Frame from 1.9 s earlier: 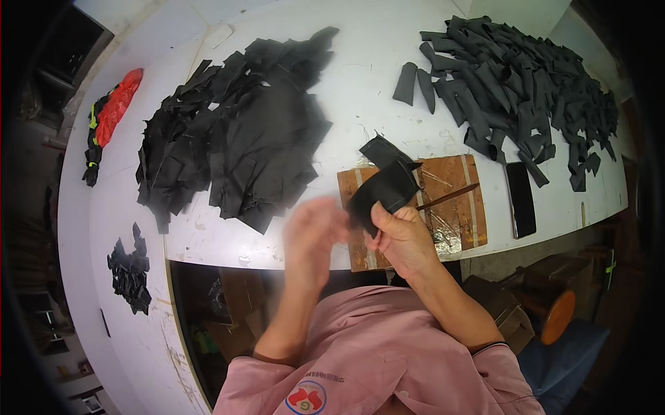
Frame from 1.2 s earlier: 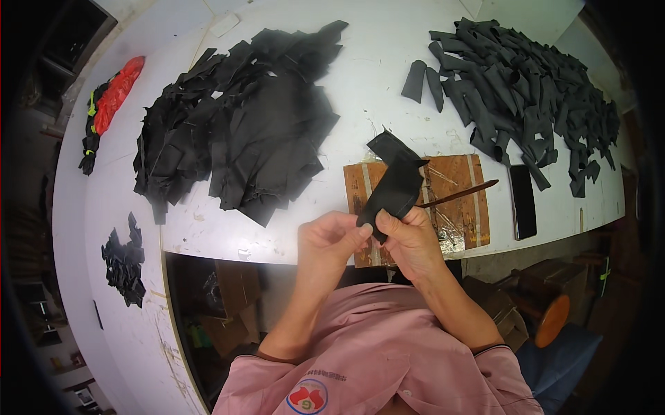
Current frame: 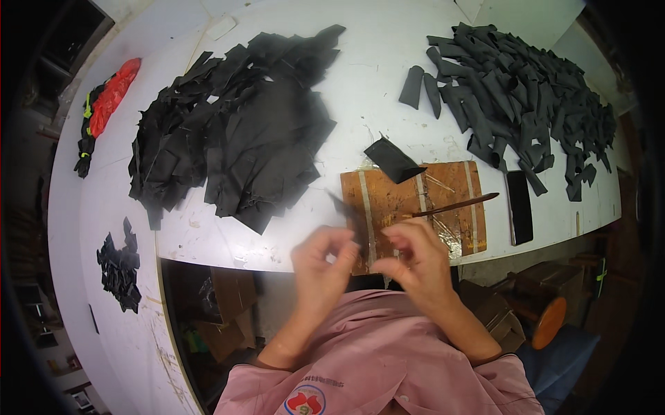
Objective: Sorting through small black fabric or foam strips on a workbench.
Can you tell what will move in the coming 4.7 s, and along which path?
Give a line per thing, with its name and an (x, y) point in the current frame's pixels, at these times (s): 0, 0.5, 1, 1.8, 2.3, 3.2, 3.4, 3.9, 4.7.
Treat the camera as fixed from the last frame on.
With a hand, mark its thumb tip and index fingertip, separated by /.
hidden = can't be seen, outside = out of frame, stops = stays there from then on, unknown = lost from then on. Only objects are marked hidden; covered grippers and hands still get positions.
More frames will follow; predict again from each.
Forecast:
black fabric sleeve: (351, 223) (367, 250) (387, 243) (491, 292) (467, 200) (476, 206) (474, 172) (486, 205) (452, 207)
left hand: (350, 243)/(350, 239) (360, 248)/(356, 229) (367, 254)/(371, 227) (482, 267)/(503, 230) (453, 181)/(473, 161) (450, 189)/(455, 170) (441, 161)/(456, 144) (471, 209)/(464, 176) (450, 205)/(454, 194)
right hand: (378, 252)/(390, 236) (375, 246)/(376, 241) (389, 238)/(389, 247) (520, 263)/(515, 268) (481, 184)/(475, 205) (469, 194)/(461, 202) (478, 171)/(463, 174) (472, 178)/(464, 189) (460, 191)/(456, 194)

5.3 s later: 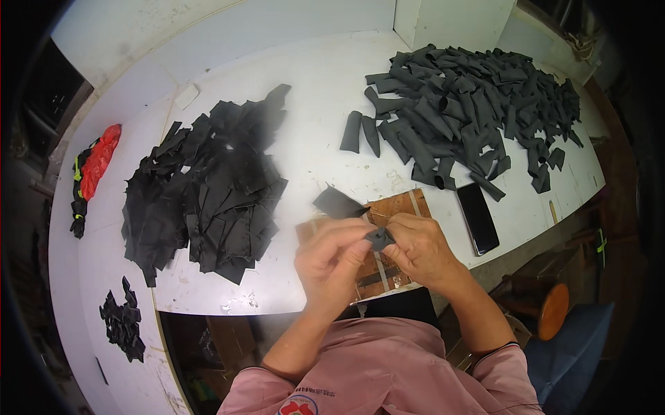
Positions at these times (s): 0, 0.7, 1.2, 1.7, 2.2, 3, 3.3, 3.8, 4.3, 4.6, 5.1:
black fabric sleeve: (379, 239) (392, 224) (403, 211) (376, 241) (384, 247) (358, 251) (379, 218) (441, 103) stops
black fabric sleeve: (339, 203) (339, 203) (339, 203) (339, 203) (339, 203) (339, 203) (339, 203) (332, 196) (311, 272) (320, 286) (334, 290)
left hand: (366, 243)/(367, 234) (367, 222)/(375, 219) (375, 236)/(377, 226) (349, 239)/(351, 237) (389, 246)/(395, 237) (331, 232)/(346, 230) (325, 204)/(325, 195) (314, 211)/(308, 211) (304, 271)/(288, 247) (301, 252)/(302, 255) (287, 260)/(303, 267)
right hand: (379, 248)/(394, 242) (374, 246)/(385, 238) (378, 244)/(384, 232) (375, 249)/(379, 243) (382, 254)/(375, 242) (367, 258)/(384, 254) (381, 216)/(388, 226) (356, 299)/(358, 295) (319, 269)/(324, 278) (318, 286)/(330, 289) (329, 278)/(329, 281)

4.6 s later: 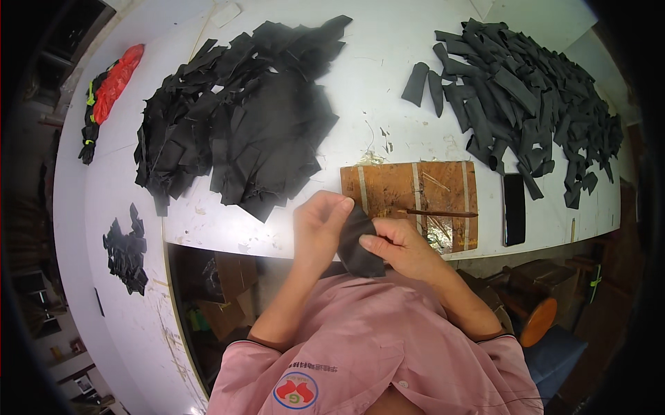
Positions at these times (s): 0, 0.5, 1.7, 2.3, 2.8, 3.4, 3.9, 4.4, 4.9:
black fabric sleeve: (359, 241) (378, 250) (382, 207) (370, 218) (412, 241) (465, 276) (436, 212) (416, 208) (427, 210)
left hand: (349, 202)/(349, 205) (338, 211)/(353, 220) (355, 228)/(353, 223) (357, 224)/(355, 207) (406, 266)/(408, 237) (477, 261)/(494, 230) (423, 206)/(432, 180) (419, 215)/(422, 203) (455, 227)/(462, 208)
right hand: (361, 242)/(371, 247) (376, 236)/(375, 239) (368, 233)/(366, 221) (372, 223)/(367, 224) (420, 243)/(418, 244) (496, 237)/(494, 241) (444, 194)/(443, 207) (431, 223)/(443, 214) (428, 222)/(423, 209)

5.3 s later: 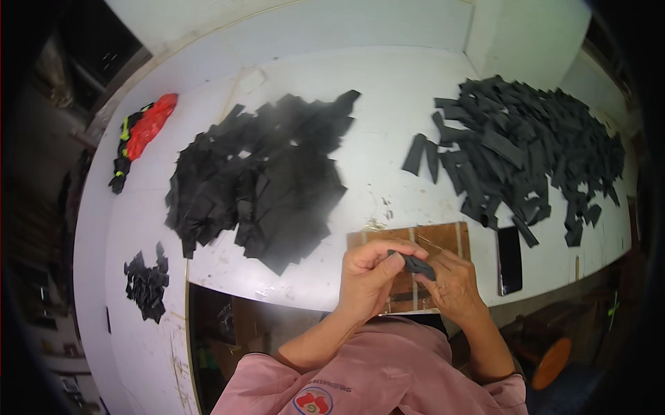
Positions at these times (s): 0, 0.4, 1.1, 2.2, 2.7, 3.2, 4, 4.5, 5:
black fabric sleeve: (415, 266) (439, 262) (475, 211) stops
left hand: (403, 263)/(414, 254) (408, 262)/(419, 256) (285, 144)/(266, 136) (224, 200)/(220, 198) (238, 208)/(215, 203) (208, 199)/(198, 195) (200, 168)/(200, 169) (200, 170)/(197, 167) (277, 236)/(240, 215)
right hand: (416, 280)/(428, 273) (419, 276)/(429, 275) (437, 223)/(440, 227) stops

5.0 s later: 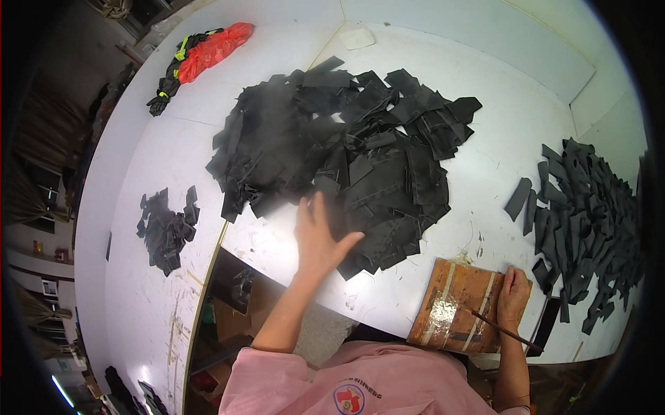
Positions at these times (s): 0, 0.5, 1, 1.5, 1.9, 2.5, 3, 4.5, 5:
bunch of black fabric pieces: hidden hidden hidden hidden (360, 112) (357, 103) (358, 123) (422, 256) (422, 256)
left hand: (355, 232)/(319, 194) (339, 186)/(347, 165) (349, 164)/(361, 124) (343, 137)/(350, 128) (353, 137)/(365, 99) (356, 112)/(359, 108) (370, 113)/(358, 99) (439, 261)/(439, 216) (403, 198)/(400, 165)

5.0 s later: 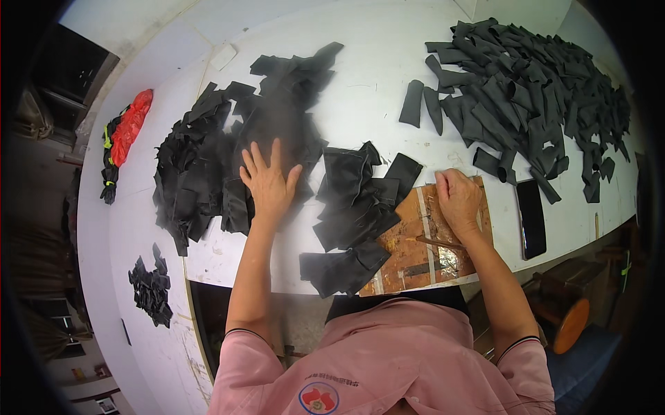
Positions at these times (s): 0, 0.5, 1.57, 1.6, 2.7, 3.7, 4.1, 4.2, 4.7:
bunch of black fabric pieces: (301, 80) (301, 80) (305, 74) (305, 76) (344, 183) (348, 177) stops
black fabric sleeve: hidden hidden hidden hidden hidden (392, 207) (421, 305) (419, 311) (425, 292)
left hand: (297, 168)/(277, 142) (368, 260)/(343, 225) (306, 84)/(307, 78) (304, 83)/(305, 79) (338, 228)/(361, 206) (371, 228)/(366, 221) (387, 296)/(400, 273) (396, 288)/(411, 271) (405, 292)/(411, 288)

